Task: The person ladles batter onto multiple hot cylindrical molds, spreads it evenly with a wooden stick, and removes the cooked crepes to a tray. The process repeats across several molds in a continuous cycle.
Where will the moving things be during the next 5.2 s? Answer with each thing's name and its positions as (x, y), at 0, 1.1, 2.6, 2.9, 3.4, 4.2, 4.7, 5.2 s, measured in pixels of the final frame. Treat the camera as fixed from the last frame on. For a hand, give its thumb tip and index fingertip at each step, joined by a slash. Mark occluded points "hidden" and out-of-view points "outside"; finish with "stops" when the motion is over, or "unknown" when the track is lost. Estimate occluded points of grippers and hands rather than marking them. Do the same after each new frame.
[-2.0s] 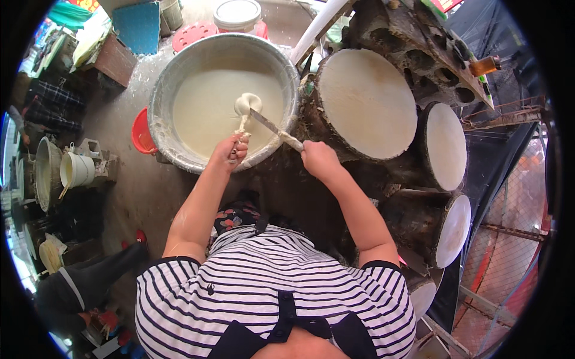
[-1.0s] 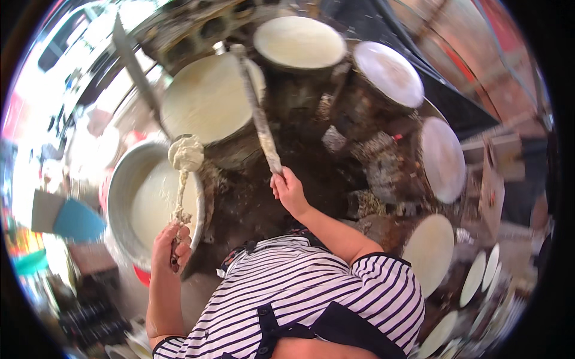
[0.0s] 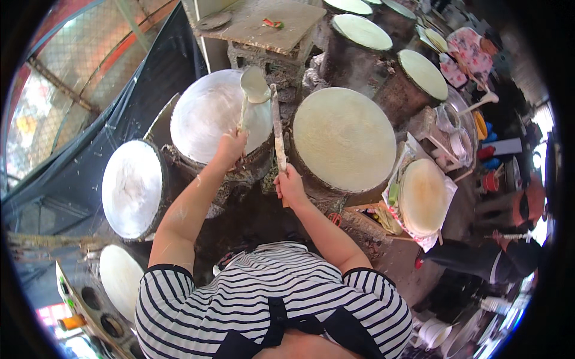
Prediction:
batter-coated metal ladle: (245, 109) (210, 87) (178, 110) (172, 113) (166, 116) (158, 128) (156, 130) (148, 138)
long flat wooden spreading stick: (279, 144) (259, 126) (241, 109) (243, 113) (235, 115) (213, 116) (220, 95) (214, 98)
left hand: (248, 131)/(244, 136) (213, 123)/(206, 113) (191, 144)/(194, 143) (187, 146)/(189, 151) (184, 148)/(188, 150) (178, 156)/(182, 160) (175, 160)/(179, 163) (168, 170)/(173, 174)
right hand: (281, 172)/(279, 172) (259, 151)/(260, 143) (242, 138)/(245, 129) (245, 132)/(246, 124) (242, 130)/(242, 122) (246, 129)/(241, 124) (253, 114)/(247, 108) (250, 105)/(240, 102)

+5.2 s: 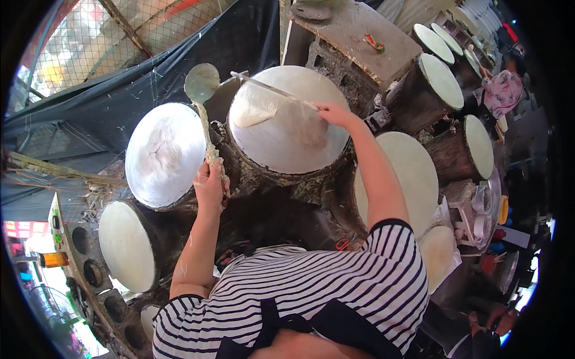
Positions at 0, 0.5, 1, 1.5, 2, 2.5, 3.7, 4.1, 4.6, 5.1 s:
batter-coated metal ladle: (204, 117) (194, 131) (182, 133) (194, 132) (206, 135) (225, 143) (239, 143) (234, 136) (224, 136) (244, 131)
long flat wooden spreading stick: (286, 94) (292, 130) (248, 169) (252, 175) (265, 179) (277, 182) (316, 157) (327, 141) (340, 124) (342, 141)
left hand: (217, 161)/(221, 167) (205, 170)/(209, 177) (189, 171)/(193, 176) (197, 169)/(200, 175) (208, 174)/(210, 180) (225, 181)/(227, 188) (239, 180)/(240, 187) (230, 174)/(232, 182) (220, 171)/(223, 179) (237, 168)/(238, 177)
right hand: (321, 118)/(310, 109) (326, 162)/(327, 161) (238, 185)/(230, 190) (244, 191)/(234, 197) (260, 194)/(247, 203) (275, 198)/(264, 209) (319, 184)/(316, 192) (325, 179)/(330, 183) (333, 168)/(340, 161) (326, 174)/(338, 162)

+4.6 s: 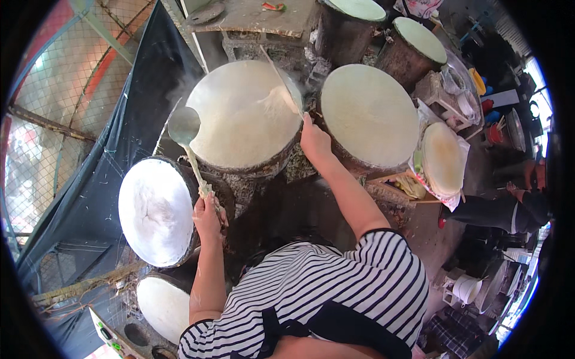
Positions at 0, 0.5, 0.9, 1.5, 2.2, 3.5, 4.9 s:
batter-coated metal ladle: (193, 160) (208, 145) (217, 144) (215, 144) (205, 137) (203, 187) outside
long flat wooden spreading stick: (287, 90) (298, 103) (291, 79) (281, 115) (251, 118) (302, 116) (365, 358)
left hand: (208, 192)/(216, 198) (221, 180)/(226, 187) (229, 180)/(233, 188) (228, 178)/(233, 185) (223, 168)/(218, 164) (199, 225)/(208, 234) outside
right hand: (306, 130)/(307, 122) (303, 140)/(306, 123) (304, 122)/(307, 105) (291, 154)/(293, 134) (284, 149)/(275, 129) (312, 137)/(308, 125) (295, 350)/(290, 358)

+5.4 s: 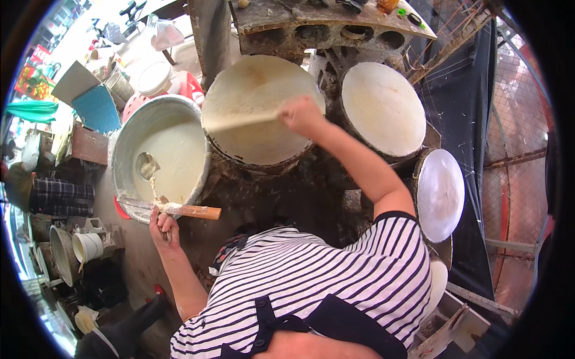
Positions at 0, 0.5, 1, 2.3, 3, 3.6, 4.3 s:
batter-coated metal ladle: (154, 188) (152, 176) (159, 207) (156, 206) (164, 184) (174, 187) (124, 202)
long flat wooden spreading stick: (171, 208) (163, 197) (159, 212) (160, 221) (184, 187) (194, 184) (161, 156)
large round cooked crepe: (259, 108) (277, 116) outside outside stops
left hand: (153, 209)/(157, 206) (148, 195)/(155, 189) (152, 221)/(159, 207) (150, 212)/(152, 213) (173, 197)/(174, 201) (173, 191)/(171, 194) (122, 212)/(123, 220)
right hand: (284, 117)/(280, 115) (301, 136)/(298, 134) (292, 354)/(299, 348) (255, 316)/(257, 311) (204, 192)/(207, 192) (214, 191)/(216, 190) (209, 163)/(199, 156)

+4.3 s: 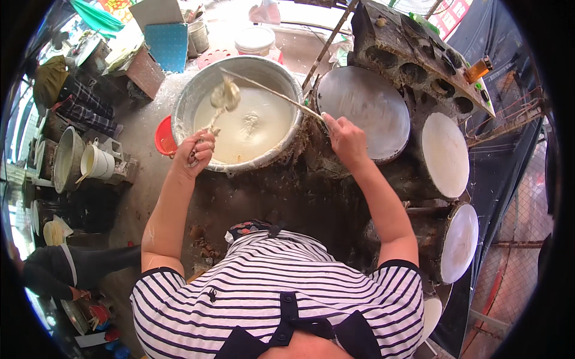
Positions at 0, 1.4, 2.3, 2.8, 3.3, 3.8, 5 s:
batter-coated metal ladle: (214, 119) (487, 263) (463, 261) (474, 247) (477, 234) (474, 229) (477, 215)
long flat wooden spreading stick: (287, 99) (424, 292) (440, 277) (447, 268) (455, 275) (457, 260) (465, 258)
left hand: (203, 129)/(201, 137) (485, 257)/(484, 257) (451, 251)/(459, 248) (456, 244)/(464, 238) (459, 241)/(463, 235) (457, 236)/(458, 232) (459, 226)/(457, 226)
right hand: (331, 127)/(326, 117) (407, 290)/(406, 289) (424, 274)/(428, 274) (435, 269)/(438, 270) (442, 272)/(442, 271) (446, 264)/(447, 262) (450, 267)/(451, 264)

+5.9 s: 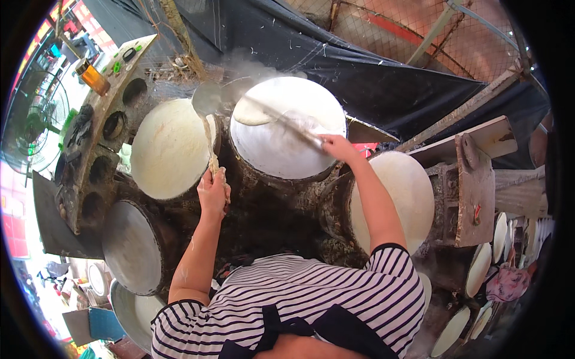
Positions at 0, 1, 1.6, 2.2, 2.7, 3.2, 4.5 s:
batter-coated metal ladle: (208, 133) (195, 148) (180, 155) (191, 159) (208, 161) (227, 163) (237, 143)
long flat wooden spreading stick: (292, 124) (290, 134) (236, 171) (256, 182) (269, 187) (274, 190) (311, 165)
left hand: (222, 169)/(224, 169) (210, 186)/(214, 189) (189, 193)/(191, 198) (196, 198)/(198, 203) (211, 198)/(212, 201) (227, 202)/(230, 205) (233, 182)/(235, 188)
right hand: (323, 143)/(317, 134) (335, 136)/(329, 131) (231, 183)/(226, 187) (250, 193)/(240, 197) (264, 198)/(253, 205) (276, 201)/(266, 214) (320, 201)/(325, 190)

